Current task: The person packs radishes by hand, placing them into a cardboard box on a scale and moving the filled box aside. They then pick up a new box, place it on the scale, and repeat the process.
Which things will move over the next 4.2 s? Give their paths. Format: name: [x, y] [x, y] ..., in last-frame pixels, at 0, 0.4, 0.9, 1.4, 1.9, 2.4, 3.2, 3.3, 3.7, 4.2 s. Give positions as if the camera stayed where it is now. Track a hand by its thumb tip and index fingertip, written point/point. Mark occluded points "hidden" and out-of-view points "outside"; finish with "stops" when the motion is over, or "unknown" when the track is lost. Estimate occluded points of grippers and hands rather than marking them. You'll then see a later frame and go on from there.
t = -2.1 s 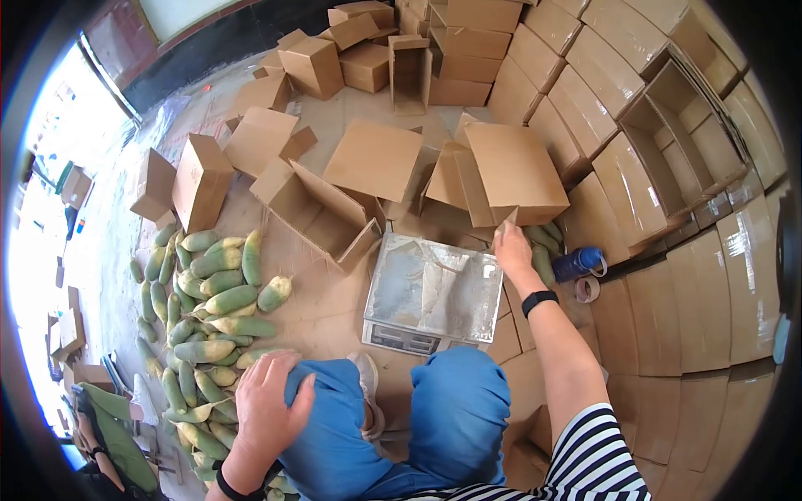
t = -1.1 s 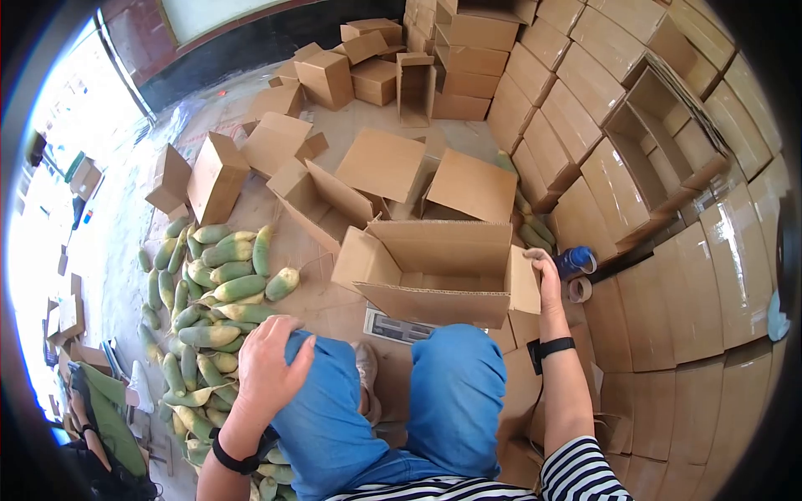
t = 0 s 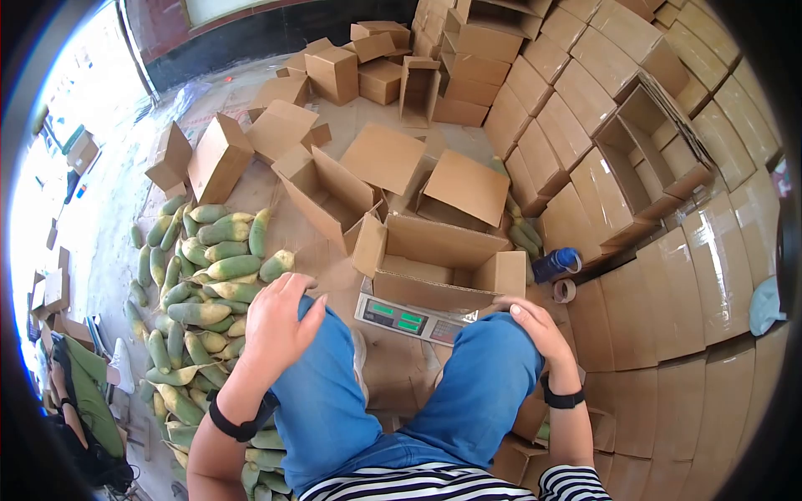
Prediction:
right hand: [518, 307]/[506, 297] [543, 329]/[524, 324] [654, 391]/[668, 361] unknown

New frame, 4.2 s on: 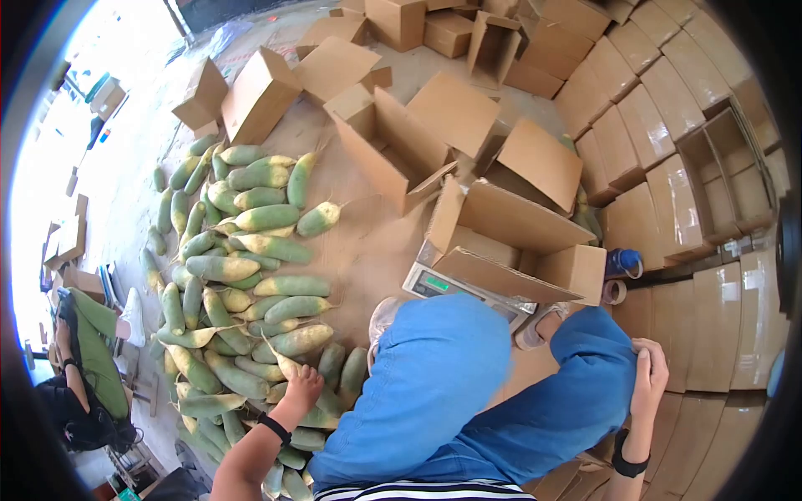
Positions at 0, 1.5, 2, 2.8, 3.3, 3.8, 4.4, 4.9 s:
green radish with a tapered pale tip: [309, 387] [533, 246] [476, 246] [475, 236] stops
left hand: [310, 389]/[314, 379] [519, 407]/[532, 345] [494, 387]/[509, 323] [432, 401]/[419, 326] [299, 406]/[286, 395] [305, 397]/[294, 389] [328, 380]/[317, 371] [363, 380]/[351, 368]
right hand: [646, 351]/[638, 347] [545, 270]/[556, 239] [499, 267]/[497, 242] [630, 351]/[635, 309] [610, 385]/[617, 359] [610, 377]/[617, 356] [608, 370]/[614, 351] [605, 369]/[611, 349]

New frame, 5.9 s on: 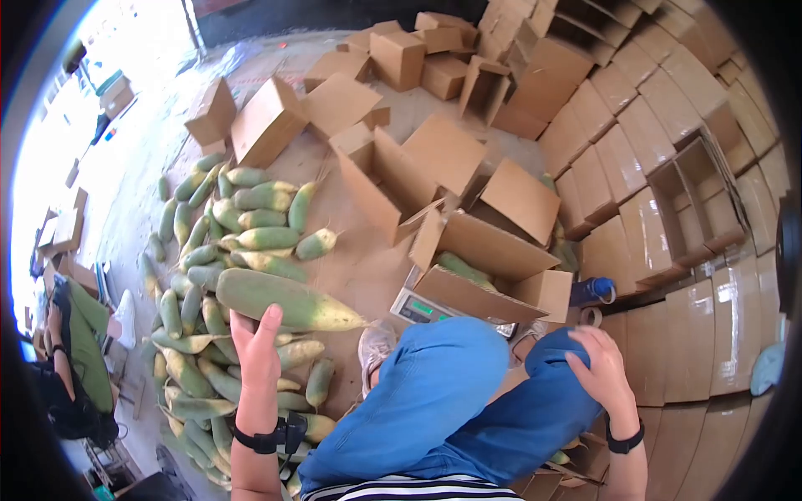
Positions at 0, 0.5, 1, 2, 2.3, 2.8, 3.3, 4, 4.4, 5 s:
plump green radish: [288, 302] [502, 249] [469, 266] [454, 265] [454, 265] [454, 265] [454, 265] [454, 265] hidden hidden
long green radish: [217, 326] [217, 326] [217, 326] [217, 326] [217, 326] [219, 326] [269, 320] [479, 288] [483, 266] [473, 265]
left hand: [276, 308]/[255, 284] [489, 351]/[468, 287] [468, 382]/[474, 330] [308, 389]/[296, 384] [247, 351]/[234, 345] [238, 344]/[223, 352] [267, 339]/[276, 338] [451, 278]/[455, 277] [451, 303]/[452, 272] [447, 308]/[445, 275]
right hand: [571, 357]/[576, 334] [535, 306]/[541, 226] [498, 279]/[500, 267] [586, 366]/[588, 352] [585, 364]/[585, 352] [577, 355]/[578, 344] [571, 355]/[573, 341] [528, 274]/[509, 238] [508, 286]/[514, 260] [559, 296]/[557, 276]

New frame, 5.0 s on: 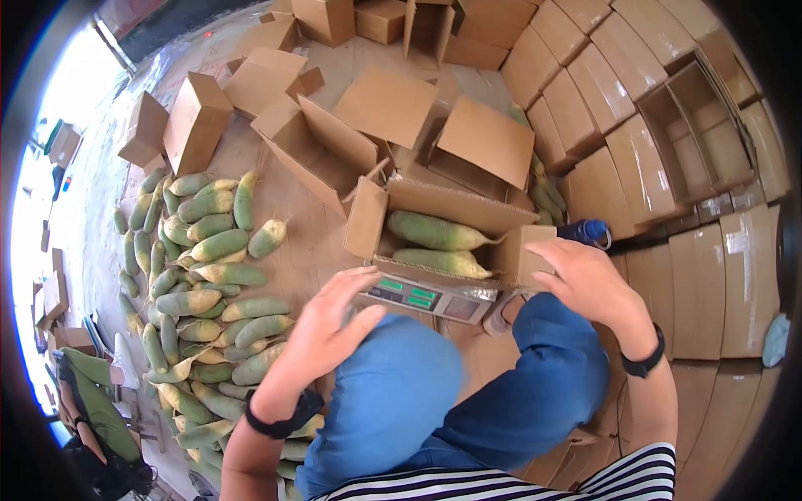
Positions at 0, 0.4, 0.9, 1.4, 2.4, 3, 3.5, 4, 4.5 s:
short green radish with a thin root: [262, 329] [262, 329] [262, 329] [262, 329] [261, 337] [284, 345] outside [437, 258] [328, 329]
left hand: [384, 326]/[377, 280] [395, 399]/[384, 347] [387, 400]/[375, 354] [223, 338]/[226, 326] [260, 350]/[249, 333] [286, 368]/[270, 356] [376, 448]/[339, 412] [402, 428]/[366, 367] [335, 446]/[285, 358]
right hand: [538, 281]/[534, 251] [575, 362]/[576, 338] [586, 358]/[587, 340] [587, 352]/[586, 337] [571, 330]/[569, 322] [569, 340]/[568, 326] [480, 411]/[443, 379] [472, 264]/[475, 225] [496, 285]/[486, 258]

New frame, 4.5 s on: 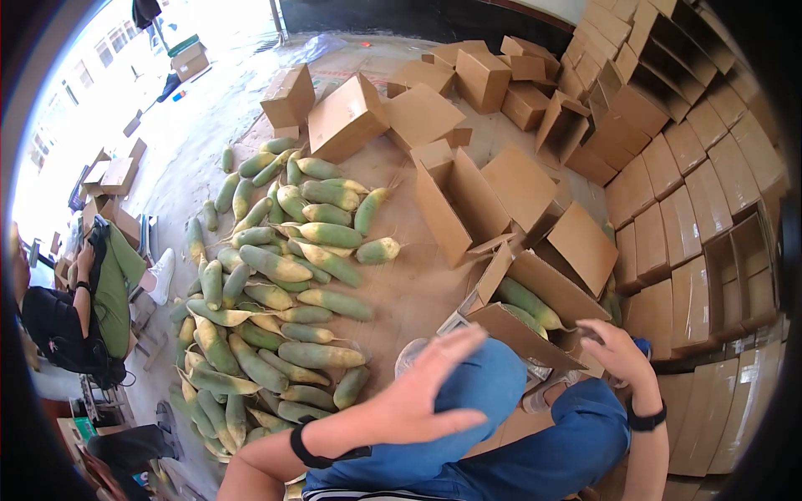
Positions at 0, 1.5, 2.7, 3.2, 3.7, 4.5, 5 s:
left hand: [473, 416]/[473, 334] [473, 397]/[474, 347] [441, 333]/[440, 300] [460, 328]/[457, 298] [456, 327]/[457, 298] [468, 331]/[465, 301] [452, 331]/[448, 303]
right hand: [584, 346]/[581, 327] [630, 405]/[611, 394] outside outside outside outside outside

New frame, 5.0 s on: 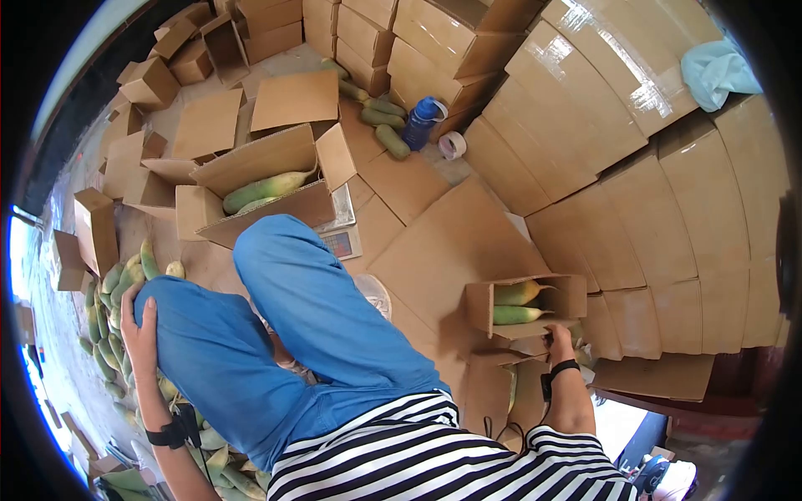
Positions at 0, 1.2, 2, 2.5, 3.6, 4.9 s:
open cardboard box: [263, 185] [263, 189] [450, 209] [525, 281] hidden hidden
open cardboard box: [160, 188] [160, 188] [160, 188] [160, 188] [160, 188] [206, 181]
cardboard box of green and yellow radishes: [524, 304] [556, 286] [556, 286] [556, 286] hidden hidden
left hand: [148, 299]/[140, 284] [184, 220]/[177, 228] [381, 209]/[365, 211] [492, 280]/[481, 279] [165, 297]/[146, 281] [159, 299]/[142, 290]
right hand: [548, 322]/[546, 327] [344, 157]/[364, 157] [529, 208]/[531, 217] [577, 279]/[582, 285] [223, 184]/[237, 188] [340, 139]/[334, 140]

